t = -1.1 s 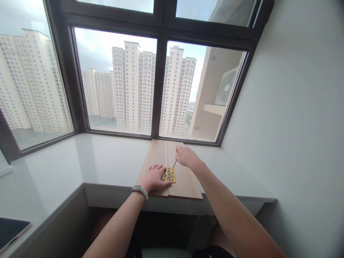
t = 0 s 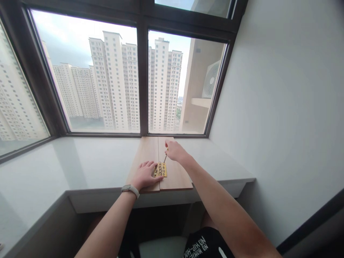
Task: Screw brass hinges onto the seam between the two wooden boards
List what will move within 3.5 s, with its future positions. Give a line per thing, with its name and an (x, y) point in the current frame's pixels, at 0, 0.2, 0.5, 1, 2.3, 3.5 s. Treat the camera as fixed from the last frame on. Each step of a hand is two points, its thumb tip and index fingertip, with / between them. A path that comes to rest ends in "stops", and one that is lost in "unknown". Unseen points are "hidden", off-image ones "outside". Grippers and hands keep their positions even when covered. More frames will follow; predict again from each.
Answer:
yellow and black screwdriver: (167, 153) (168, 149) (176, 142) (184, 167) (164, 151) (156, 153)
left hand: (163, 177)/(159, 164) (163, 177)/(159, 164) (163, 177)/(159, 164) (162, 177)/(156, 159) (161, 179)/(151, 155) (161, 177)/(154, 158)
right hand: (166, 152)/(166, 148) (169, 149)/(169, 142) (177, 140)/(175, 134) (162, 162)/(167, 162) (164, 137)/(164, 143) (158, 138)/(156, 146)

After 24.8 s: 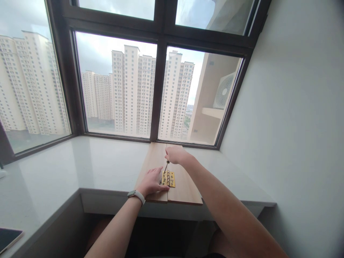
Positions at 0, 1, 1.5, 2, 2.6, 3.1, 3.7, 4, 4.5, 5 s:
yellow and black screwdriver: (168, 162) (167, 160) (163, 161) (160, 166) (176, 162) (179, 165) stops
left hand: (169, 189)/(164, 167) (165, 179)/(165, 171) (162, 175)/(164, 173) unknown
right hand: (165, 157)/(168, 156) (166, 162)/(165, 157) (165, 164)/(160, 160) (163, 169)/(156, 166) (175, 159)/(175, 159) (179, 162)/(180, 162) (179, 161)/(181, 162) stops

